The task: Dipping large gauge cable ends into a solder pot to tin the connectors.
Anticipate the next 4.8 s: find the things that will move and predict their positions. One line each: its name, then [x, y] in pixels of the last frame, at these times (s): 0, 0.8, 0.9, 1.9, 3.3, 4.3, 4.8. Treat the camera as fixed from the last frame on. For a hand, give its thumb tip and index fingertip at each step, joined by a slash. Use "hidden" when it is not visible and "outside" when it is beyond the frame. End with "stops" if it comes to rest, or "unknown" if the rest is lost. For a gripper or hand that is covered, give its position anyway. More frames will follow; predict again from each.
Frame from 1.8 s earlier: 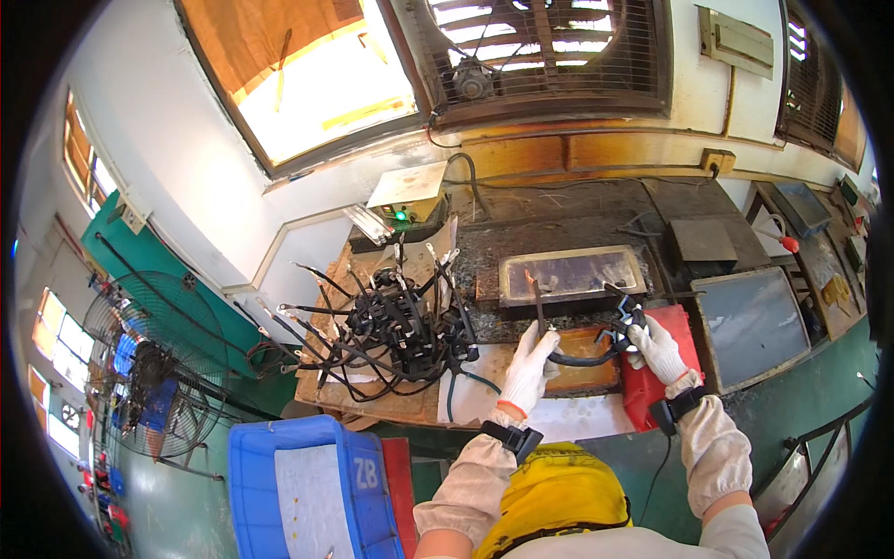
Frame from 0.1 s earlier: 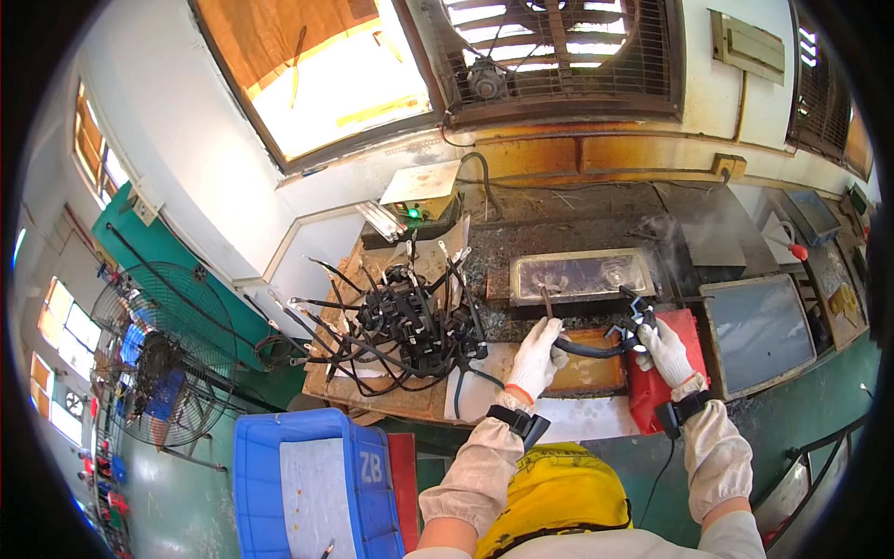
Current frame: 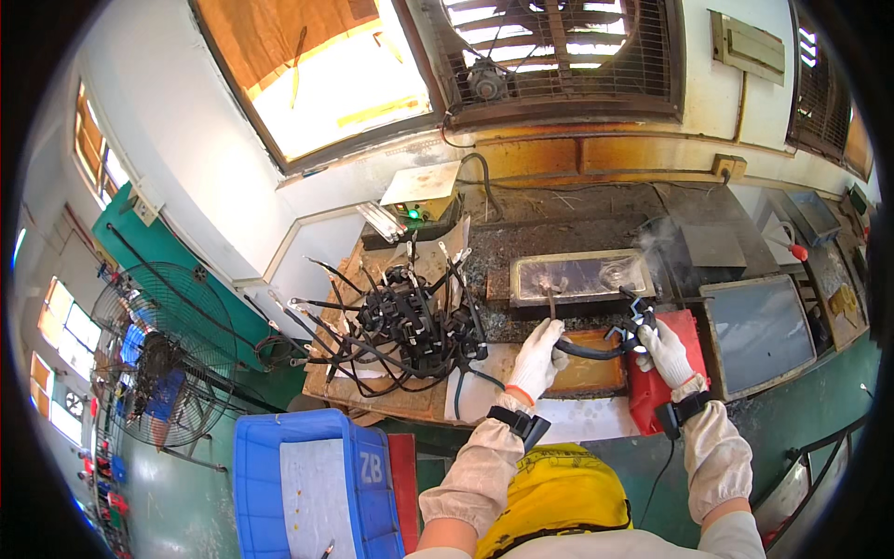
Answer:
single black cable assembly with ring terminals: [615, 351] [616, 353] [616, 353] [617, 351] [618, 348] [639, 330] [649, 326]
left hand: [555, 320]/[559, 322] [564, 320]/[567, 328] [565, 320]/[568, 328] [567, 315]/[568, 325] [573, 322]/[573, 304] [606, 334]/[602, 313] [641, 349]/[629, 318]
right hand: [644, 327]/[639, 326] [645, 328]/[639, 330] [646, 328]/[640, 330] [646, 326]/[640, 326] [647, 332]/[644, 314] [678, 317]/[663, 308] [688, 310]/[669, 302]

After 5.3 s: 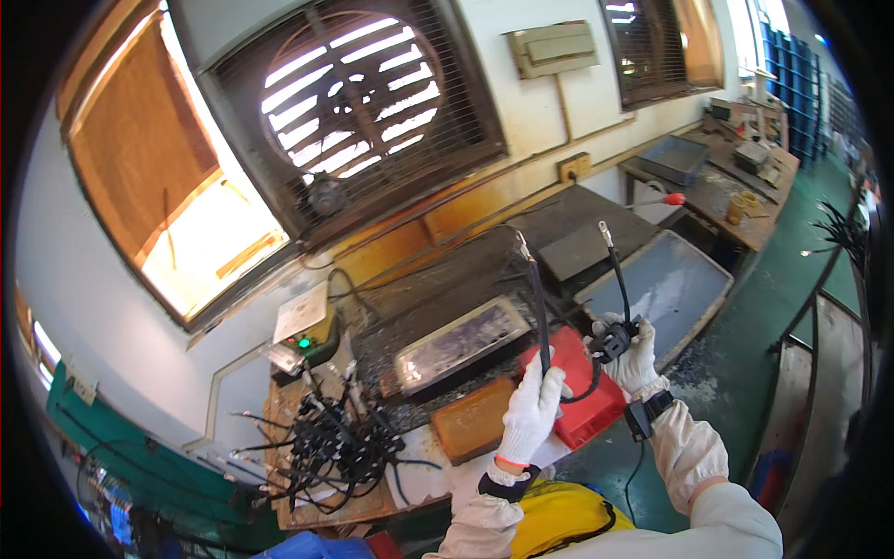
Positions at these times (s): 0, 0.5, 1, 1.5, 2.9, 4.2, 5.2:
single black cable assembly with ring terminals: [598, 358] [682, 396] [688, 411] [685, 408] [679, 436] [679, 447] [677, 435]
stainless steel shelf cart: [824, 384] [824, 384] [824, 384] [824, 384] [824, 384] [846, 410] [840, 404]
left hand: [558, 373]/[550, 351] [636, 401]/[638, 389] [643, 417]/[649, 414] [640, 415]/[647, 413] [682, 455]/[673, 456] [681, 468]/[673, 467] [684, 459]/[680, 455]
right hand: [644, 317]/[609, 318] [717, 347]/[691, 361] [715, 361]/[696, 377] [708, 358]/[688, 383] [746, 455]/[750, 456] unknown

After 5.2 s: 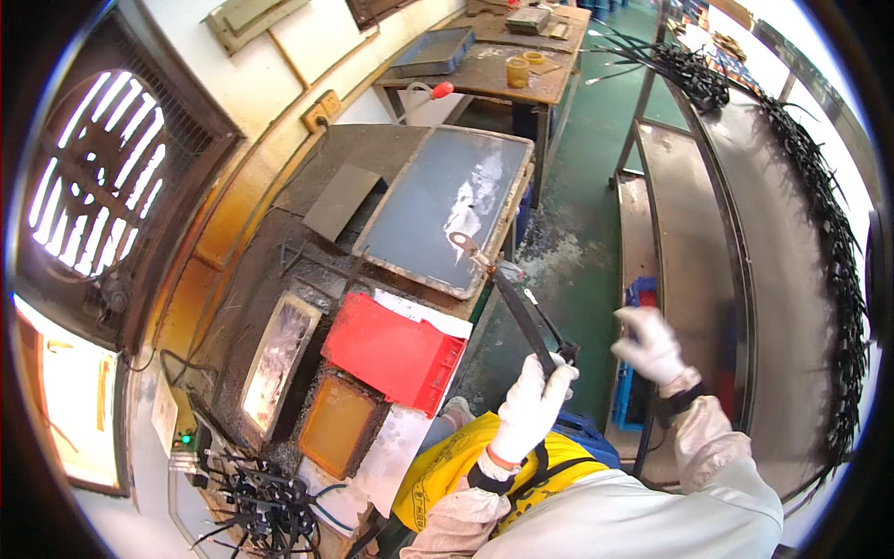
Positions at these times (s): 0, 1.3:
single black cable assembly with ring terminals: [542, 349] [750, 230]
left hand: [565, 372]/[559, 367] [516, 391]/[520, 379]
right hand: [619, 349]/[625, 313] [756, 242]/[775, 224]

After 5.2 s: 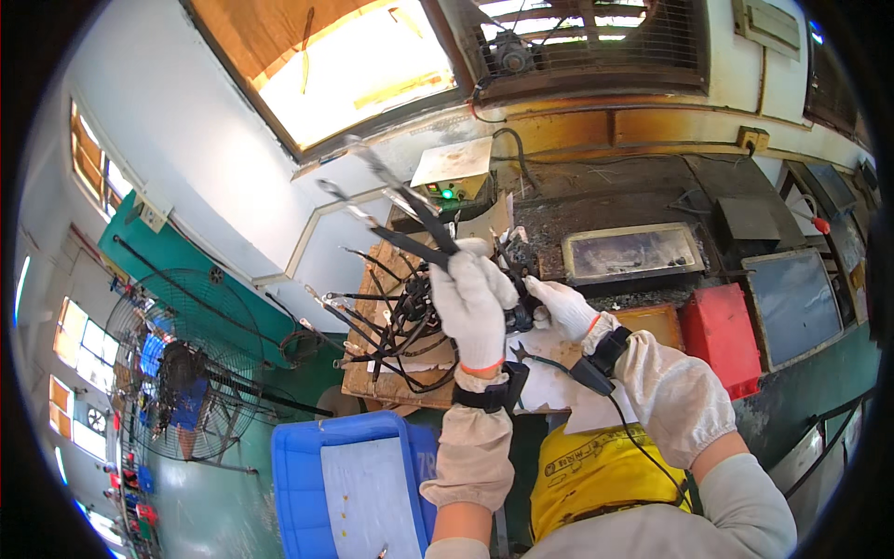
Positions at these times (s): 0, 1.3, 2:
left hand: [458, 251]/[477, 249] [803, 375]/[808, 382] [720, 412]/[718, 422]

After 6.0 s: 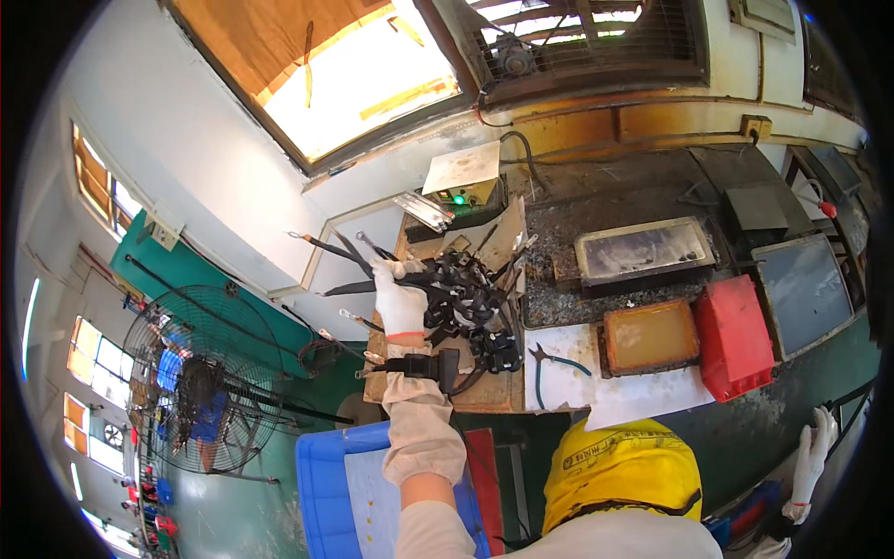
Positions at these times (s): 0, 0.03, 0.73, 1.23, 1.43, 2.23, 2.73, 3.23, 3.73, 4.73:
bunch of black cables with clamps and ring terminals: [436, 282] [433, 277] [418, 261] [577, 355] [651, 379] [736, 404] [807, 475] hidden hidden hidden
left hand: [372, 258]/[389, 272] [369, 253]/[387, 268] [274, 244]/[309, 265] [356, 427]/[449, 454] [566, 457]/[584, 483] [796, 417]/[755, 445] unknown
right hand: [813, 432]/[821, 412] [812, 430]/[820, 409] [711, 413]/[709, 391] [715, 389]/[632, 358] [767, 394]/[709, 352] [794, 444]/[789, 398] unknown

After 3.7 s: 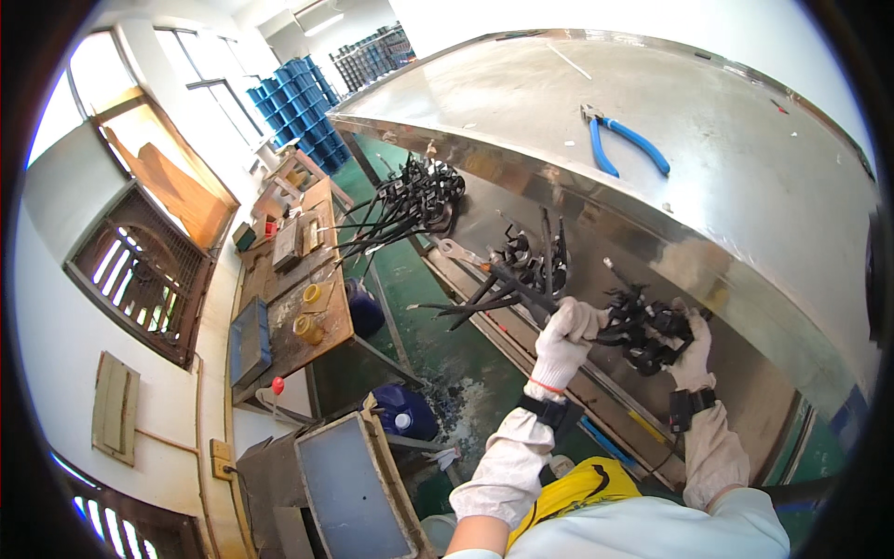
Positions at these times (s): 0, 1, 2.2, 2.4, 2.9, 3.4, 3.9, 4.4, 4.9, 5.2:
single black cable assembly with ring terminals: [508, 260] [508, 260] [508, 260] [508, 260] [468, 240] [480, 244] [447, 235] [436, 235] [433, 244] [436, 243]
bunch of black cables with clamps and ring terminals: [538, 277] [538, 277] [538, 277] [538, 277] [477, 222] [532, 261] [506, 234] [482, 222] [455, 218] [455, 222]
bunch of black cables with clamps and ring terminals: [626, 328] [540, 288] [548, 314] [543, 307] stops
left hand: [565, 312]/[566, 333] [441, 291]/[462, 298] [479, 325]/[465, 319] [467, 311]/[452, 295] [483, 240]/[463, 222] [493, 249]/[490, 225] [467, 241]/[456, 216] [463, 240]/[450, 228] [455, 249]/[447, 244] [513, 261]/[505, 245]
right hand: [695, 312]/[676, 306] [568, 234]/[581, 233] [541, 299]/[533, 267] [540, 292]/[530, 264] [489, 242]/[487, 230] [512, 225]/[511, 216] [504, 208]/[502, 198] [491, 209]/[488, 199] [654, 317]/[655, 299] [697, 351]/[705, 327]

